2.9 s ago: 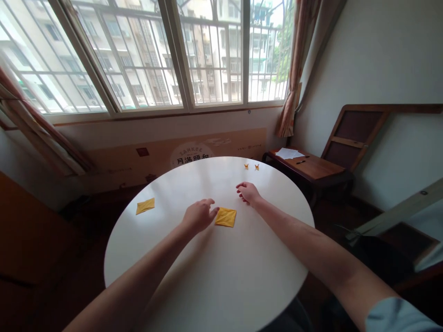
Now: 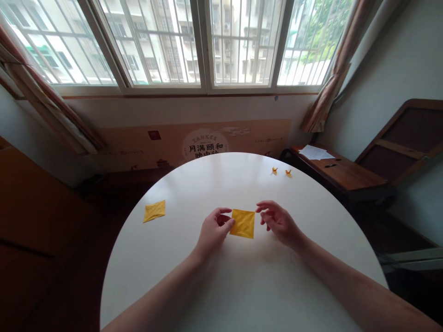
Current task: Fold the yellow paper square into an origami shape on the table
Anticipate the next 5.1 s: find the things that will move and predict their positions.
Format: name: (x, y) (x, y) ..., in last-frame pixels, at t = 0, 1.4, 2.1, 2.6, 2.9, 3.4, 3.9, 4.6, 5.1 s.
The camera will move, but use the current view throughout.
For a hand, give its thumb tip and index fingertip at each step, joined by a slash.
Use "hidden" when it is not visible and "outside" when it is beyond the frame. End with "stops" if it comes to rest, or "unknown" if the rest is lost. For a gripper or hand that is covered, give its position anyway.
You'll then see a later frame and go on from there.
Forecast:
yellow paper square: (242, 223) (245, 224) (245, 219) (246, 216) (246, 221) (246, 224) (247, 226) (250, 230) (250, 232)
left hand: (235, 220)/(232, 213) (238, 222)/(237, 220) (237, 223)/(240, 224) (237, 222)/(239, 224) (238, 223)/(239, 223) (238, 222)/(235, 213) (242, 225)/(244, 225) (237, 224)/(241, 218) (245, 225)/(246, 224)
right hand: (262, 215)/(257, 207) (251, 225)/(249, 219) (253, 224)/(252, 225) (254, 224)/(254, 224) (255, 224)/(254, 224) (255, 224)/(254, 205) (254, 225)/(252, 222) (255, 224)/(252, 223) (251, 224)/(253, 232)

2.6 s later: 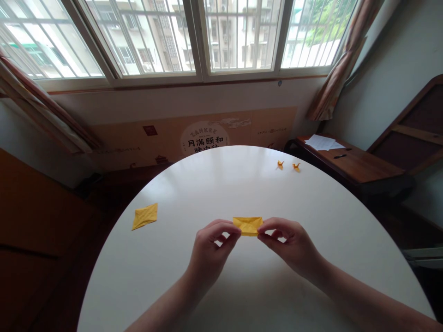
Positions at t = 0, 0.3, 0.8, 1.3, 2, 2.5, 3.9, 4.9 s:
yellow paper square: (248, 226) (249, 232) (249, 236) (250, 239) (254, 244) (254, 246) (252, 235) (254, 243)
left hand: (237, 233)/(240, 236) (239, 234)/(240, 233) (239, 233)/(235, 220) (243, 237)/(247, 235) (237, 236)/(242, 226) (248, 237)/(249, 233) (247, 231)/(249, 229) (245, 230)/(249, 233)
right hand: (259, 235)/(258, 235) (260, 236)/(259, 234) (260, 235)/(258, 210) (259, 238)/(256, 233) (260, 236)/(256, 234) (255, 235)/(257, 243) (258, 235)/(254, 235) (263, 240)/(255, 237)

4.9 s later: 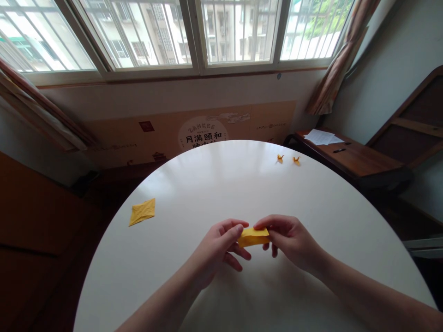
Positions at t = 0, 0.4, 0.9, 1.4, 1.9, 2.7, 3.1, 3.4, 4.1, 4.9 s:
yellow paper square: (254, 236) (250, 234) (252, 249) (251, 241) (258, 256) (261, 260) (260, 259) (259, 259) (259, 260) (258, 237)
left hand: (244, 224)/(248, 227) (246, 227)/(244, 225) (245, 237)/(248, 221) (249, 232)/(249, 236) (259, 243)/(257, 250) (260, 245)/(257, 255) (260, 243)/(257, 254) (260, 244)/(254, 255) (260, 244)/(255, 256) (250, 236)/(252, 247)
right hand: (263, 233)/(255, 230) (265, 235)/(252, 231) (251, 249)/(250, 240) (252, 244)/(251, 242) (255, 244)/(259, 247) (257, 245)/(264, 252) (258, 243)/(262, 252) (260, 240)/(263, 252) (257, 242)/(265, 257) (264, 231)/(267, 242)

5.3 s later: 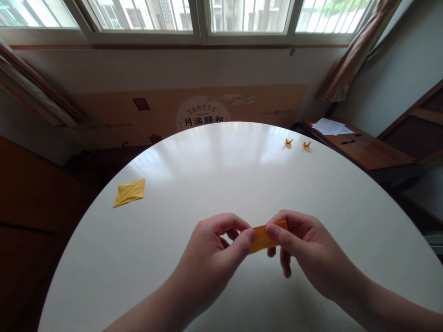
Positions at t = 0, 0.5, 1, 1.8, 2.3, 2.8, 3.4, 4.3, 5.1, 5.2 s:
yellow paper square: (265, 237) (265, 234) (263, 237) (261, 241) (263, 236) (268, 231) (261, 234) (265, 245) (266, 257) (265, 257)
left hand: (258, 232)/(256, 243) (257, 230)/(259, 237) (254, 231)/(253, 245) (261, 234)/(255, 248) (261, 234)/(260, 244) (245, 225)/(249, 213) (252, 234)/(248, 243) (261, 237)/(262, 242) (265, 241)/(261, 247) (264, 238)/(260, 247)
right hand: (266, 229)/(264, 241) (268, 229)/(270, 241) (265, 233)/(268, 243) (260, 239)/(260, 246) (260, 239)/(261, 242) (270, 241)/(273, 247) (285, 241)/(274, 230) (263, 240)/(270, 247) (263, 242)/(271, 250) (262, 242)/(270, 251)

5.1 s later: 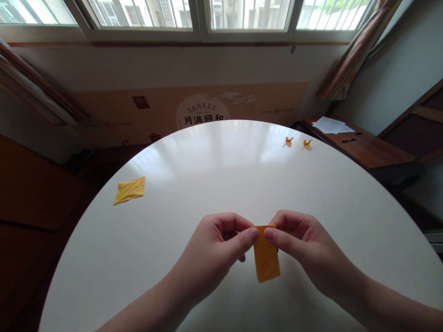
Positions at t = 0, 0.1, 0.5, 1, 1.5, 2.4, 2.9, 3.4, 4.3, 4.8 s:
yellow paper square: (267, 254) (266, 254) (264, 252) (262, 250) (262, 242) (267, 258) (252, 233) (251, 224) (261, 246) (260, 249)
left hand: (266, 237)/(261, 244) (264, 234)/(261, 244) (261, 234)/(257, 247) (260, 232)/(257, 243) (259, 229)/(254, 240) (259, 236)/(255, 247) (242, 217)/(237, 224) (236, 210)/(233, 216) (262, 230)/(257, 243) (262, 230)/(257, 237)
right hand: (263, 238)/(271, 246) (263, 239)/(271, 247) (262, 237)/(269, 246) (265, 229)/(267, 231) (262, 233)/(262, 232) (257, 246)/(265, 253) (263, 233)/(270, 242) (272, 219)/(267, 200) (259, 235)/(267, 245) (259, 235)/(264, 243)

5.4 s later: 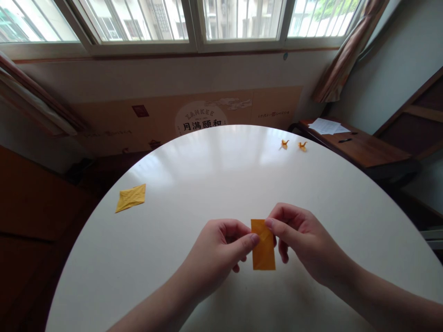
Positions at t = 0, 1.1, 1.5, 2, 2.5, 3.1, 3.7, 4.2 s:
yellow paper square: (263, 244) (254, 228) (260, 243) (265, 239) (270, 250) (282, 227) (256, 242) (262, 257)
left hand: (263, 236)/(257, 247) (254, 229)/(248, 240) (256, 236)/(253, 240) (260, 241)/(255, 246) (254, 258)/(252, 265) (244, 248)/(243, 256) (254, 228)/(250, 236) (256, 238)/(253, 248)
right hand: (265, 221)/(270, 235) (257, 231)/(260, 237) (253, 239)/(261, 242) (256, 234)/(260, 239) (255, 253)/(260, 256) (276, 216)/(278, 221) (256, 239)/(260, 238) (252, 249)/(262, 249)

